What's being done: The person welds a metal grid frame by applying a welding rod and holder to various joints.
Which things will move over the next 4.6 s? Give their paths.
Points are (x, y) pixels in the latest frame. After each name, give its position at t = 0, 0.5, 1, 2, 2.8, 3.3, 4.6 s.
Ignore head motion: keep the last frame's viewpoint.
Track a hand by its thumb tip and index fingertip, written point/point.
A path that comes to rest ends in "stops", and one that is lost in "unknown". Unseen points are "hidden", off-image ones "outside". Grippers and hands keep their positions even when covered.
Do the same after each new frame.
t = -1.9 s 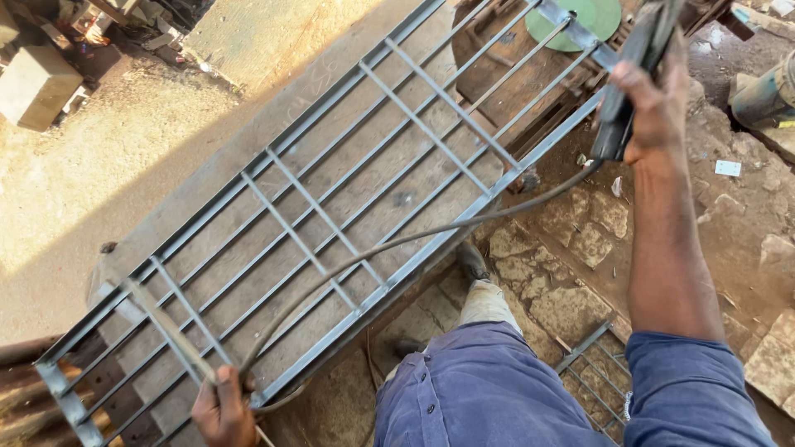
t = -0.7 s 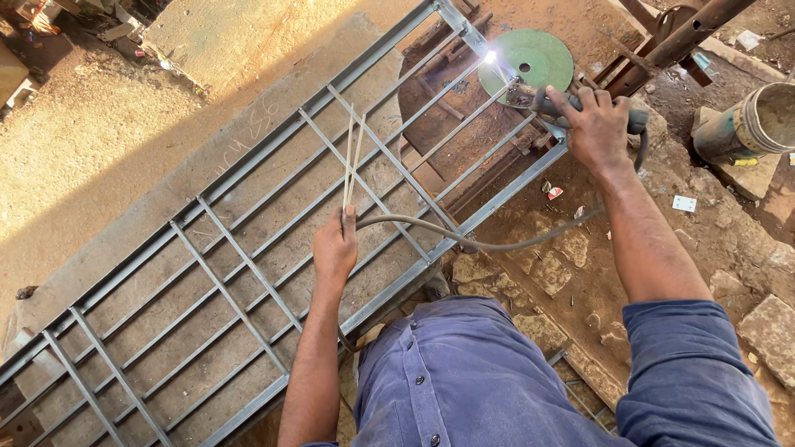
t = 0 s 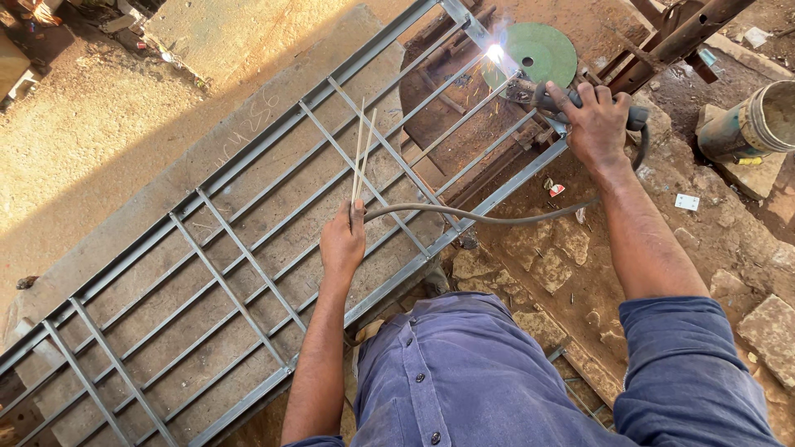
black electrode holder: (574, 104) (573, 104) (568, 108) (531, 115) (524, 114) (514, 116) (607, 110)
bunch of spare welding rods: (361, 164) (362, 166) (363, 167) (354, 165) (367, 175) (364, 176) (355, 219)
dark welding cable: (484, 220) (485, 219) (486, 221) (473, 221) (459, 215) (452, 214) (488, 208)
left hand: (360, 203)/(360, 210) (360, 204)/(356, 206) (360, 206)/(357, 208) (355, 205)/(356, 214) (362, 215)/(365, 230) (361, 215)/(365, 229) (366, 250)/(368, 265)
right hand: (577, 117)/(552, 92) (577, 117)/(549, 89) (561, 130)/(546, 89) (513, 123)/(529, 90) (505, 117)/(530, 86) (491, 128)/(530, 90) (601, 135)/(617, 91)

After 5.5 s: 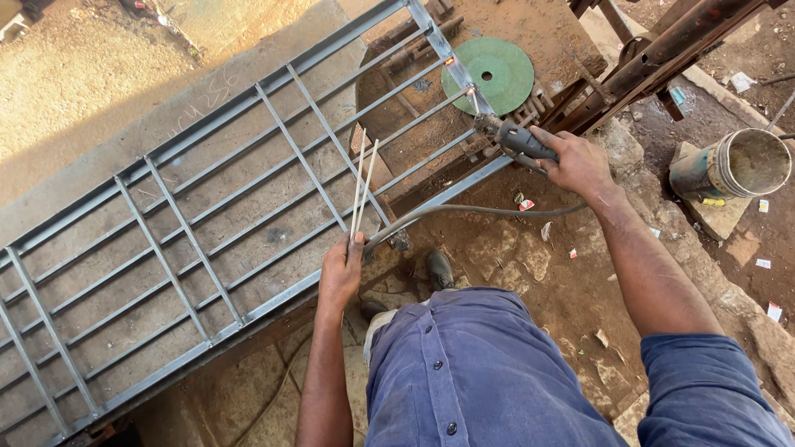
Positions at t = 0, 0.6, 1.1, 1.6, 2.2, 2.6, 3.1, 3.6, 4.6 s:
black electrode holder: (528, 144) (524, 145) (524, 145) (521, 141) (522, 140) (519, 141) (518, 138) (519, 132) (520, 121)
right hand: (540, 162)/(534, 125) (544, 167)/(530, 133) (546, 165)/(530, 133) (547, 160)/(530, 130) (549, 158)/(529, 128) (543, 158)/(523, 129) (538, 157)/(523, 124) (539, 151)/(524, 119) (534, 144)/(531, 107)

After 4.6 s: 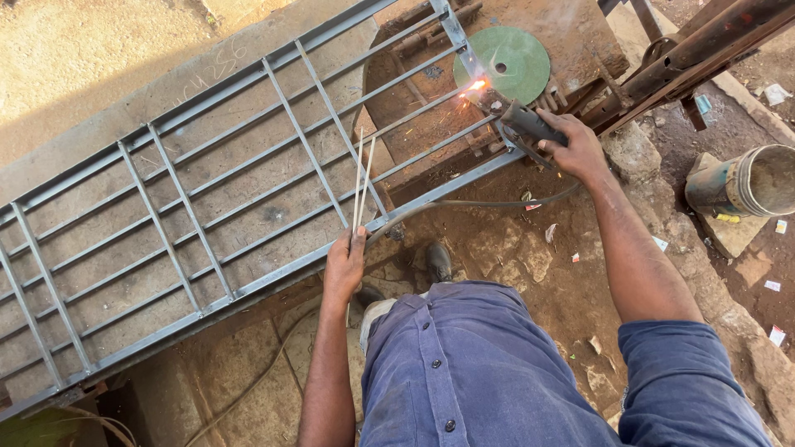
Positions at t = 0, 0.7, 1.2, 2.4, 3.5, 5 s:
black electrode holder: (529, 124) (566, 147) (551, 158) (451, 168) (453, 154) (461, 151)
bunch of spare welding rods: (361, 191) (335, 208) (342, 194) (229, 145) (262, 124) (266, 125)
dark welding cable: (472, 204) (464, 228) (458, 236) (321, 170) (334, 158) (339, 156)
left hand: (360, 229)/(364, 237) (339, 243)/(347, 249) (344, 230)/(353, 239) (244, 178)/(256, 178) (274, 164)/(286, 158) (280, 167)/(290, 162)
right hand: (541, 148)/(540, 111) (555, 159)/(579, 124) (534, 181)/(570, 142) (459, 156)/(457, 163) (460, 141)/(456, 151) (463, 138)/(473, 144)

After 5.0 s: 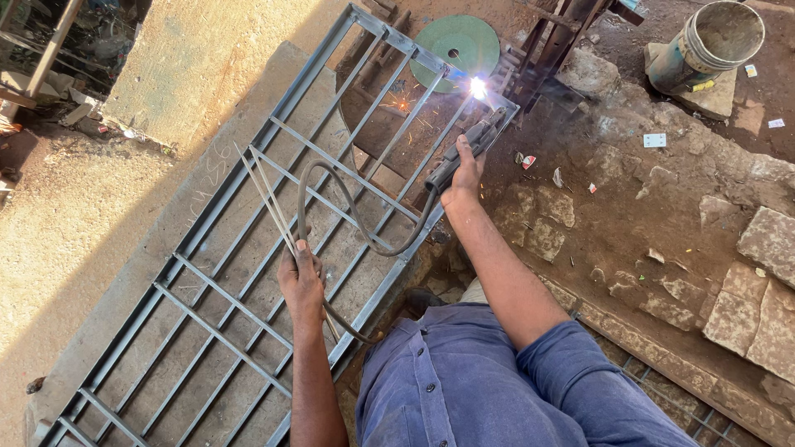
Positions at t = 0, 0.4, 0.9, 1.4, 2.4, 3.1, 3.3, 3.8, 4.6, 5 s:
black electrode holder: (462, 151) (462, 151) (460, 151) (457, 153) (480, 149) (494, 156) (504, 152) (404, 62) (347, 82) (332, 71)
bunch of spare welding rods: (275, 209) (275, 208) (276, 207) (275, 208) (239, 227) (233, 217) (231, 214) (219, 207) (243, 218) (253, 202)
dark welding cable: (352, 207) (352, 207) (351, 206) (348, 206) (346, 211) (363, 196) (363, 198) (322, 215) (332, 224) (344, 229)
left hand: (303, 243)/(309, 233) (303, 242)/(309, 233) (303, 239)/(311, 228) (303, 240)/(311, 229) (273, 250)/(284, 243) (271, 234)/(281, 229) (271, 236)/(283, 235) (249, 227)/(249, 229) (266, 244)/(261, 247) (270, 227)/(263, 227)
right hand: (460, 139)/(471, 139) (460, 139)/(471, 140) (452, 141)/(465, 141) (446, 138)/(462, 137) (460, 145)/(475, 138) (476, 161)/(489, 138) (491, 158)/(507, 130) (416, 110)/(414, 40) (372, 94)/(345, 70) (350, 95)/(333, 69)

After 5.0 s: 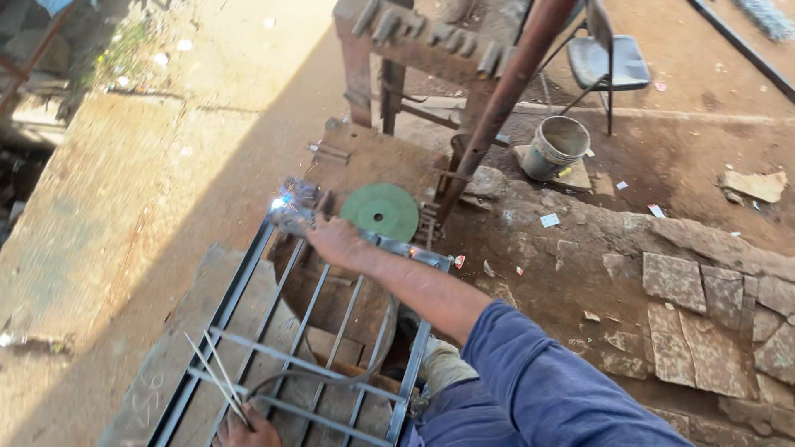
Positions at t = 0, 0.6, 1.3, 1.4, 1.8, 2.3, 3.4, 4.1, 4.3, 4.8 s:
black electrode holder: (302, 223) (311, 227) (318, 229) (316, 229) (329, 225) (335, 223) (326, 224) stops
bunch of spare welding rods: (219, 376) (242, 361) (263, 347) (263, 347) (264, 350) (265, 355) stops
dark welding cable: (335, 380) (355, 374) (367, 373) (367, 374) (386, 366) stops
left hand: (243, 401)/(234, 403) (264, 390)/(258, 385) (279, 382)/(275, 379) (279, 382)/(274, 380) (280, 382)/(275, 381) (282, 390)/(278, 386) (286, 391)/(283, 389) stops
right hand: (323, 243)/(302, 222) (330, 241)/(310, 219) (350, 245)/(318, 223) (351, 246)/(319, 223) (359, 231)/(326, 219) (366, 230)/(331, 217) (360, 228)/(333, 217) (359, 230)/(334, 218) (357, 229)/(332, 217) (353, 228)/(329, 216)

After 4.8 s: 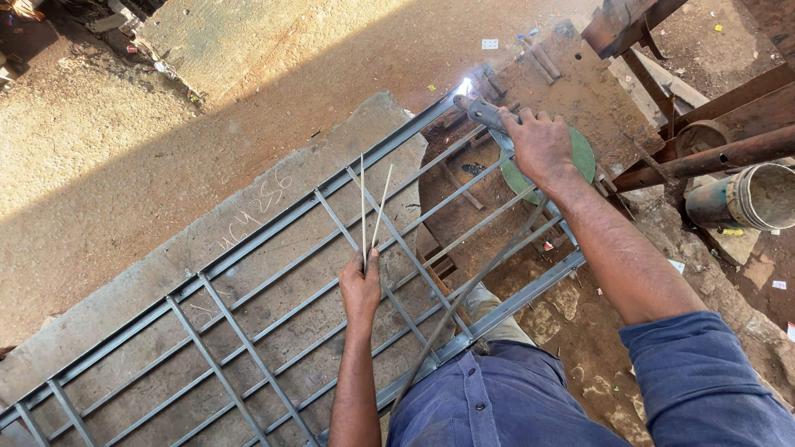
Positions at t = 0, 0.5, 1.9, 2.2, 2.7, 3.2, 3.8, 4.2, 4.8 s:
black electrode holder: (492, 118) (495, 115) hidden hidden (696, 241) (677, 240) (648, 242) (639, 238) (638, 240)
bunch of spare welding rods: (370, 216) (372, 216) (555, 333) (489, 315) (509, 310) (524, 301) stops
dark welding cable: (472, 286) (476, 283) (732, 361) (691, 299) (665, 307) (652, 298) (640, 290) (634, 287) (629, 287)
left hand: (374, 254)/(370, 251) (377, 253)/(373, 249) (547, 385)/(523, 352) (506, 365)/(481, 352) (535, 361)/(508, 352) (545, 355)/(514, 357) (549, 357)/(519, 351) stops
right hand: (522, 140)/(505, 112) (525, 136)/(508, 110) outside outside (738, 280)/(718, 217) (715, 274)/(693, 220) (687, 268)/(682, 235) (676, 263)/(678, 224) (676, 264)/(672, 230)

